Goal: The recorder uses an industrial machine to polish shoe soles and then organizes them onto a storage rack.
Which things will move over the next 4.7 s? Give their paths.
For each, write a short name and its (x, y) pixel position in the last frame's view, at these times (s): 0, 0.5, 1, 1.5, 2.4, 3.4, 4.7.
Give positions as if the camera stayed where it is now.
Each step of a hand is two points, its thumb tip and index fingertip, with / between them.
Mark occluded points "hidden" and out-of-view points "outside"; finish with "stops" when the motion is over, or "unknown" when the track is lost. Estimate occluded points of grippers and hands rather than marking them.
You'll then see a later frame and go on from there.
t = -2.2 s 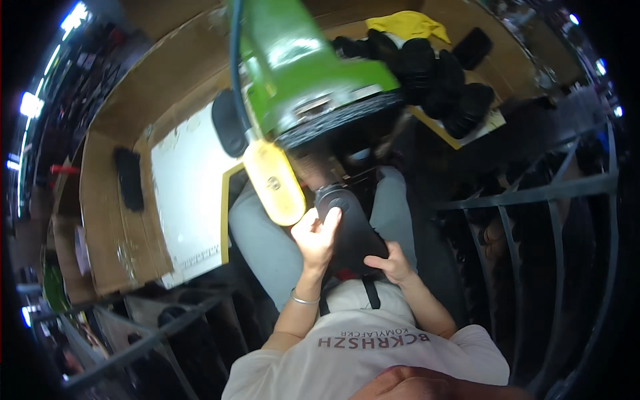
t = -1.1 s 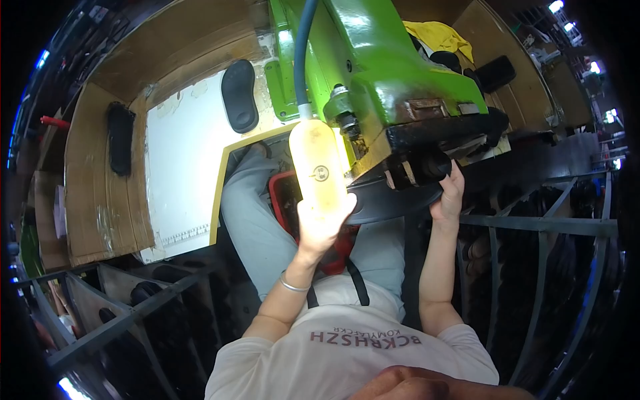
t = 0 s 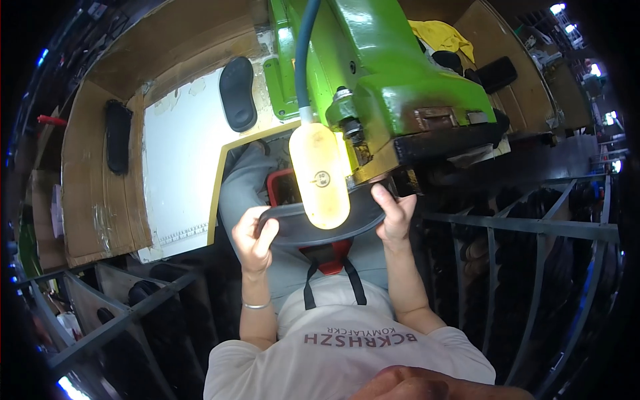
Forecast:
black shoe sole: (322, 222) (360, 226) (388, 213) (330, 218) (351, 234) (402, 58) hidden
black shoe sole: (118, 137) (118, 137) (118, 137) (118, 137) (118, 137) (118, 134) (366, 229)
left hand: (277, 221)/(273, 211) (355, 198)/(352, 196) (344, 208)/(335, 193) (293, 220)/(285, 206) (345, 226)/(339, 217) (120, 159)/(106, 166) (359, 222)/(357, 211)
right hand: (374, 191)/(385, 168) (360, 216)/(371, 190) (421, 229)/(424, 213) (381, 195)/(387, 163) (359, 194)/(380, 179) (423, 85)/(418, 82) (363, 263)/(357, 244)

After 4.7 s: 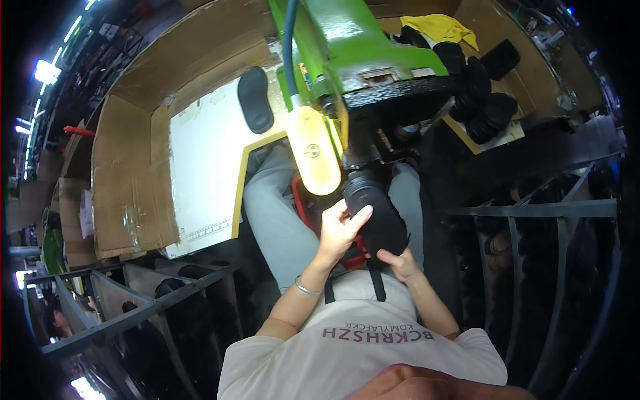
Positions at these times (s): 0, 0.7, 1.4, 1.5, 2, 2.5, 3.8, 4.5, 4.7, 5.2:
black shoe sole: (376, 214) (397, 192) (337, 196) (338, 198) (368, 209) (384, 182) (322, 197) (367, 200) (341, 199) (371, 193)
left hand: (370, 208)/(369, 200) (364, 190)/(359, 178) (311, 234)/(306, 220) (325, 234)/(322, 219) (357, 198)/(348, 184) (347, 193)/(339, 176) (285, 211)/(276, 204) (374, 208)/(367, 191) (318, 191)/(309, 176) (330, 200)/(319, 183)
right hand: (379, 253)/(374, 235) (437, 215)/(446, 197) (373, 186)/(378, 164) (364, 185)/(369, 164) (389, 262)/(389, 244) (435, 161)/(435, 152) (376, 177)/(384, 165) (374, 190)/(394, 171) (375, 220)/(381, 205) (427, 198)/(428, 190)

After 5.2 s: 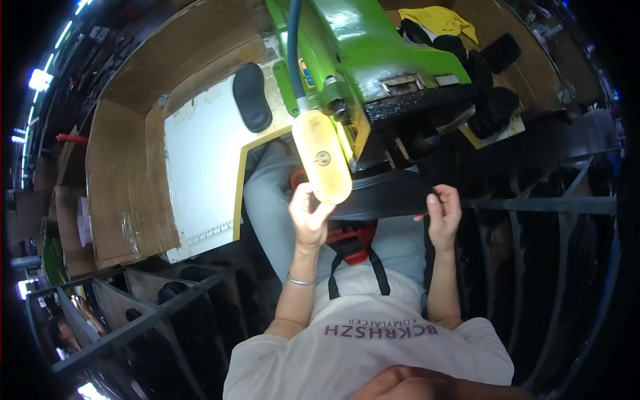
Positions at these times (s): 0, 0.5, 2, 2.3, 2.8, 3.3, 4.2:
black shoe sole: (378, 196) (249, 158) (237, 85) (289, 111) (402, 185) (501, 188) (509, 146)
dark grey-black shoe sole: (251, 97) (251, 97) (240, 85) (296, 115) (412, 194) (504, 190) (511, 150)
left hand: (333, 200)/(321, 182) (241, 190)/(237, 190) (256, 99)/(222, 97) (264, 113)/(236, 98) (393, 227)/(387, 191) (472, 147)/(469, 132) (459, 93)/(429, 92)
right hand: (431, 195)/(431, 188) (312, 212)/(311, 201) (350, 226)/(349, 224) (366, 209)/(364, 209) (385, 215)/(401, 194) (488, 198)/(493, 189) (505, 146)/(502, 147)

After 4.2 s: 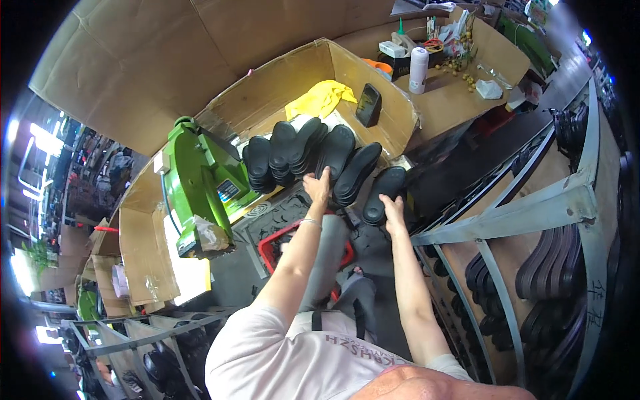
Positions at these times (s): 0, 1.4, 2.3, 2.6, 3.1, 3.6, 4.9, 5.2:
black shoe sole: (258, 158) (258, 158) (258, 158) (258, 158) (259, 154) (259, 161) (335, 175) (323, 166)
black shoe sole: (385, 194) (386, 147) (386, 147) (389, 146) (399, 151) (359, 155) (364, 189) (371, 196)
dark grey-black shoe sole: (386, 197) (388, 150) (388, 150) (390, 149) (401, 154) (360, 158) hidden hidden
stack of black soles: (356, 174) (359, 167) (355, 161) (354, 161) (354, 161) (354, 161) (361, 195) (365, 200)
stack of black soles: (334, 155) (337, 154) (335, 158) (333, 158) (333, 158) (333, 158) (334, 180) (328, 172)
left hand: (327, 168)/(310, 175) (336, 175)/(320, 176) (341, 174)/(328, 181) (319, 190)/(320, 195) (258, 167)/(246, 166) (265, 168)/(255, 173) (327, 188)/(331, 186) (320, 188)/(333, 193)
right hand: (381, 195)/(390, 193) (357, 180)/(373, 177) (372, 171)/(381, 177) (391, 172)/(411, 166) (400, 169)/(418, 165) (359, 170)/(378, 164) (371, 191)/(364, 194) (362, 196)/(363, 194)

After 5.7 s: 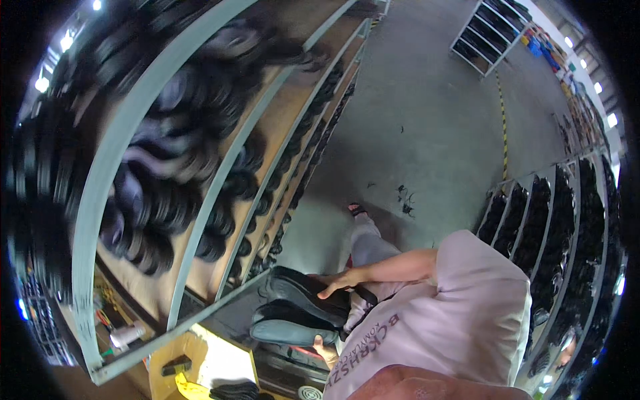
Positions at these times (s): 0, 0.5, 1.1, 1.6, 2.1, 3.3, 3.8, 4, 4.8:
black shoe sole: (288, 333) (352, 158) (359, 66) hidden hidden hidden hidden hidden hidden
black shoe sole: (305, 290) (401, 133) (385, 56) hidden hidden hidden hidden hidden hidden
stack of black soles: (305, 296) (408, 134) (389, 56) (359, 46) hidden hidden hidden hidden hidden
stack of black soles: (290, 326) (362, 157) (365, 64) (343, 77) (342, 88) hidden hidden hidden hidden
left hand: (312, 337)/(312, 328) (372, 180)/(373, 179) (370, 73)/(371, 73) (328, 73)/(332, 77) (341, 91)/(330, 90) (369, 246)/(366, 244) (326, 344)/(329, 337) (300, 385)/(302, 375) outside/(277, 398)
right hand: (318, 301)/(303, 283) (414, 144)/(398, 141) (392, 57)/(385, 66) (345, 41)/(340, 52) (339, 42)/(337, 51) (345, 163)/(348, 161) (268, 279)/(271, 274) (247, 327)/(252, 320) outside/(228, 385)

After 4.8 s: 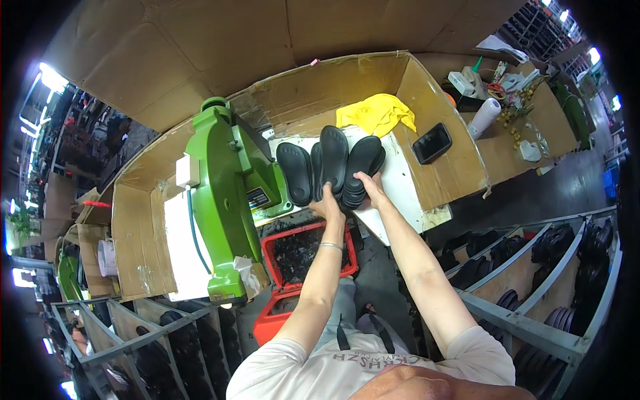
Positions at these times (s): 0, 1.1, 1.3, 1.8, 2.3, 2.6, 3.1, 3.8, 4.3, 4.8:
stack of black soles: (331, 163) (361, 252) (379, 301) outside outside outside outside hidden hidden hidden
stack of black soles: (363, 170) (397, 261) (405, 315) outside outside outside outside outside outside hidden
left hand: (329, 185)/(313, 202) (357, 268)/(356, 248) (368, 316)/(371, 296) outside outside outside outside outside outside outside
right hand: (356, 173)/(370, 173) (388, 282)/(397, 264) (382, 336)/(391, 321) outside outside outside outside outside outside outside

